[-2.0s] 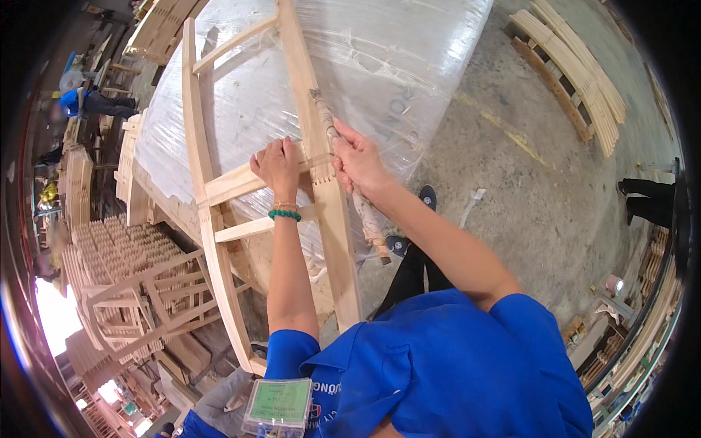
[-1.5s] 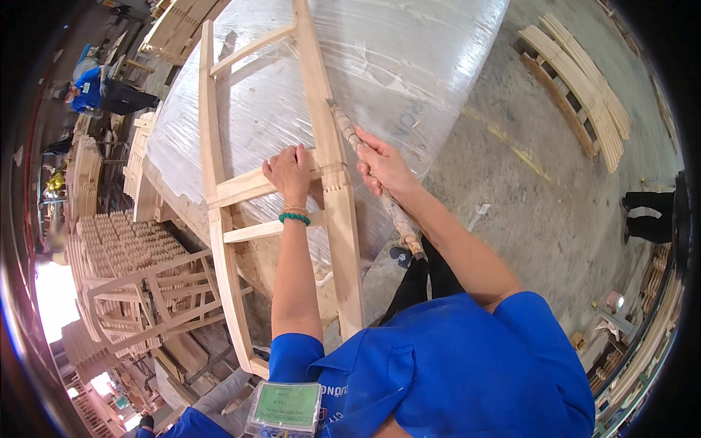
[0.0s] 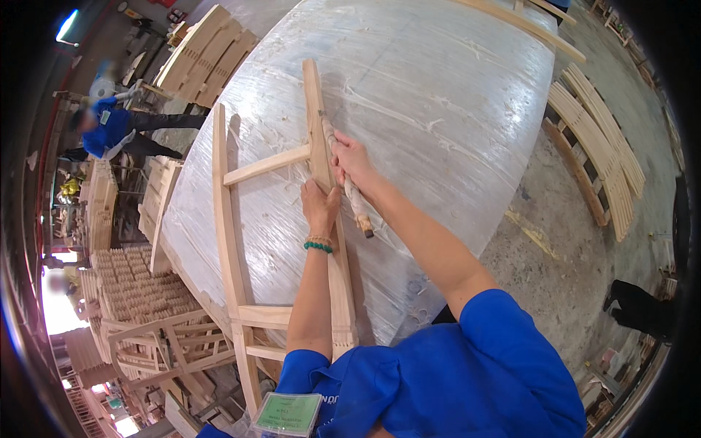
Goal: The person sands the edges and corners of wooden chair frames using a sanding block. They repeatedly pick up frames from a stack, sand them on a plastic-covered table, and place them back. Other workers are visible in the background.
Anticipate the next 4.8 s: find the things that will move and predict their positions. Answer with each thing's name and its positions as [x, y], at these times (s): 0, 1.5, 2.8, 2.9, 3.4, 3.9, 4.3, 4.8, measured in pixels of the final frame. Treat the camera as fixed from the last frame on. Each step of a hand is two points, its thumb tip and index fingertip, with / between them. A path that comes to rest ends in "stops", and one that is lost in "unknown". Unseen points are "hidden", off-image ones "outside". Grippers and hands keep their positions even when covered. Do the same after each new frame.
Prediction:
cloth-wrapped scraper tool: [345, 175] [521, 277] [601, 421] [589, 405] [447, 245] [397, 171] [384, 157] [381, 150]
wooden chair back frame: [279, 315] [285, 315] [392, 367] [392, 367] [373, 217] stops
left hand: [336, 188]/[317, 182] [252, 430]/[254, 431] [527, 422]/[541, 406] [490, 393]/[497, 376] [259, 240]/[247, 242] [255, 214]/[230, 222] stops
right hand: [331, 144]/[333, 129] [526, 254]/[509, 240] [608, 429]/[612, 403] [597, 421]/[607, 379] [433, 232]/[425, 197] [378, 161]/[373, 142] [361, 145]/[357, 131] [357, 138]/[355, 127]

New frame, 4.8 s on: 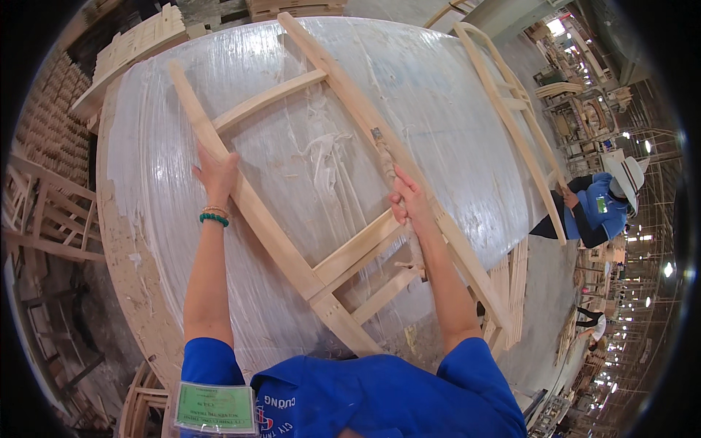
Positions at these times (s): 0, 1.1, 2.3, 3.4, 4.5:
cloth-wrapped scraper tool: [401, 203] [414, 204] [400, 178] [405, 193] [405, 191]
right hand: [396, 179]/[394, 166] [407, 190]/[401, 176] [394, 166]/[391, 154] [400, 177]/[396, 162] [401, 174]/[397, 160]

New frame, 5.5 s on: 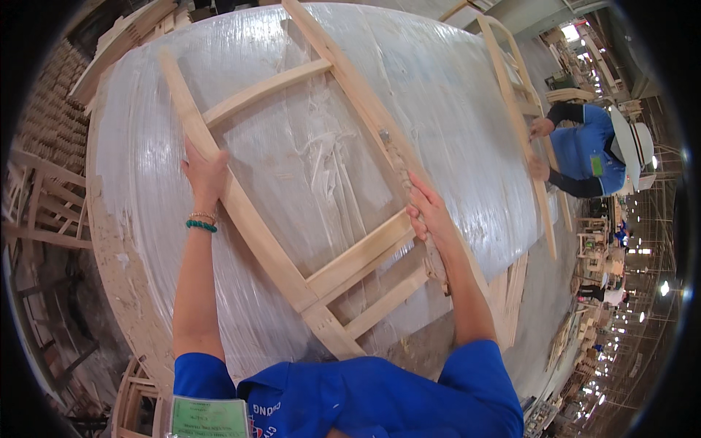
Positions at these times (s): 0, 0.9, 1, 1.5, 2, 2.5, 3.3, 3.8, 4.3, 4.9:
cloth-wrapped scraper tool: [418, 211] [413, 208] [408, 198] [339, 178] [475, 333] [443, 327] [303, 331] stops
wooden chair back frame: [359, 256] [358, 257] [358, 257] [353, 250] [370, 242] [475, 168] stops
left hand: [223, 151]/[188, 130] [226, 152]/[191, 131] [228, 151]/[195, 129] [216, 151]/[183, 130] [310, 264]/[265, 247] [373, 240]/[376, 220] outside outside outside outside
right hand: [411, 186]/[406, 169] [407, 188]/[404, 172] [407, 180]/[404, 164] [330, 165]/[323, 147] [478, 338]/[485, 318] [440, 347]/[454, 313] [301, 333]/[291, 315] [232, 434]/[216, 430] outside outside

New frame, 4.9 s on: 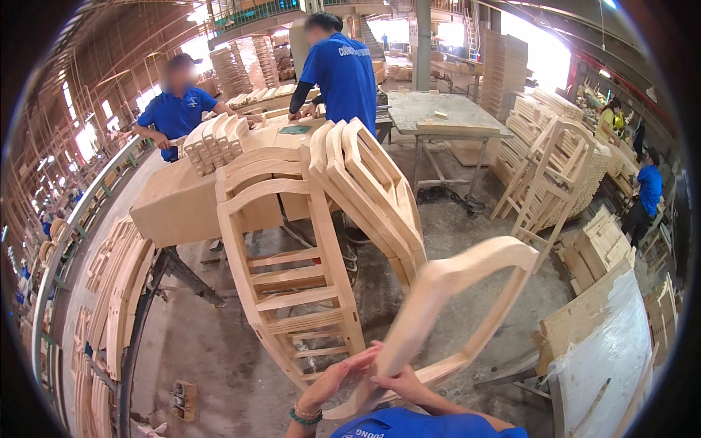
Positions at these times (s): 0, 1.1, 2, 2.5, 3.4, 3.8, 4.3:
cloth-wrapped scraper tool: [589, 411] [589, 411] outside [602, 427] [600, 411] [598, 410] [597, 407]
wooden chair back frame: [400, 378] [512, 310] [583, 339] [561, 329] [601, 319] [603, 321] [604, 325]
left hand: [347, 362]/[370, 352] [520, 350]/[527, 356] [621, 337]/[616, 341] [520, 414]/[532, 390] [583, 395]/[592, 377] stops
right hand: [371, 380]/[374, 349] [632, 353]/[617, 345] outside [598, 429]/[596, 425] [600, 410]/[594, 404] [598, 406]/[597, 402] [601, 400]/[598, 396]

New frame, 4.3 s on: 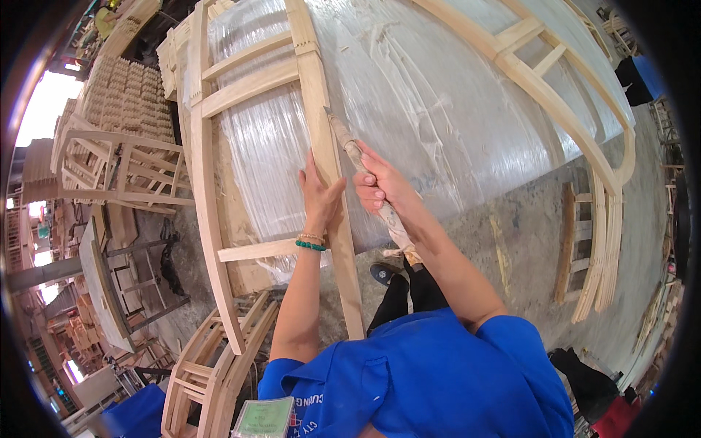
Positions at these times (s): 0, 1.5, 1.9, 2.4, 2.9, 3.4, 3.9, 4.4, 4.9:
cloth-wrapped scraper tool: [372, 186] [372, 192] [365, 181] [365, 174] [362, 173] [367, 192] [370, 134] [456, 275] [428, 328]
wooden chair back frame: [252, 87] [250, 88] [247, 90] [250, 88] [249, 89] [251, 87] [254, 83] [244, 99] [245, 109]
left hand: [345, 178]/[312, 147] [343, 178]/[312, 146] [344, 178]/[312, 145] [345, 178]/[312, 145] [345, 178]/[312, 144] [345, 178]/[312, 146] [349, 174]/[316, 142] [353, 323]/[326, 308] [375, 303]/[383, 305]
right hand: [362, 158]/[355, 145] [360, 159]/[358, 142] [355, 147]/[353, 132] [355, 145]/[354, 131] [354, 147]/[353, 133] [356, 157]/[354, 142] [367, 103]/[368, 91] [461, 273]/[456, 246] [432, 327]/[421, 305]

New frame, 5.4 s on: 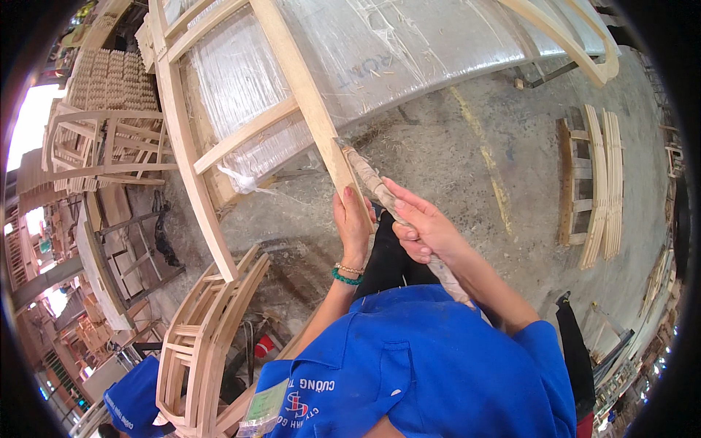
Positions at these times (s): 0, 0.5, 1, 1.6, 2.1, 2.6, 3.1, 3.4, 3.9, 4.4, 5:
cloth-wrapped scraper tool: [405, 222] [381, 213] [406, 153] [259, 182] [247, 178] [244, 182] [250, 180] [255, 205] [244, 189] [244, 234] [248, 163]
wooden chair back frame: [208, 24] [204, 32] [189, 58] [190, 66] [189, 70] [188, 75] [190, 71] [190, 68] [189, 71] [193, 61] [191, 55]
left hand: [347, 186]/[358, 191] [344, 181]/[355, 181] [232, 277]/[223, 276] [253, 89]/[235, 88] [248, 90]/[238, 90] [246, 94]/[240, 96] [246, 90]/[241, 92] [246, 90]/[238, 91] [244, 91]/[240, 94] [259, 85]/[234, 90] [258, 101]/[230, 106]
right hand: [399, 204]/[385, 184] [375, 189]/[368, 165] [410, 153]/[394, 120] [278, 171]/[250, 186] [258, 157]/[240, 179] [252, 164]/[242, 186] [258, 161]/[246, 179] [262, 184]/[252, 203] [252, 174]/[236, 195] [249, 216]/[236, 229] [227, 164]/[222, 161]

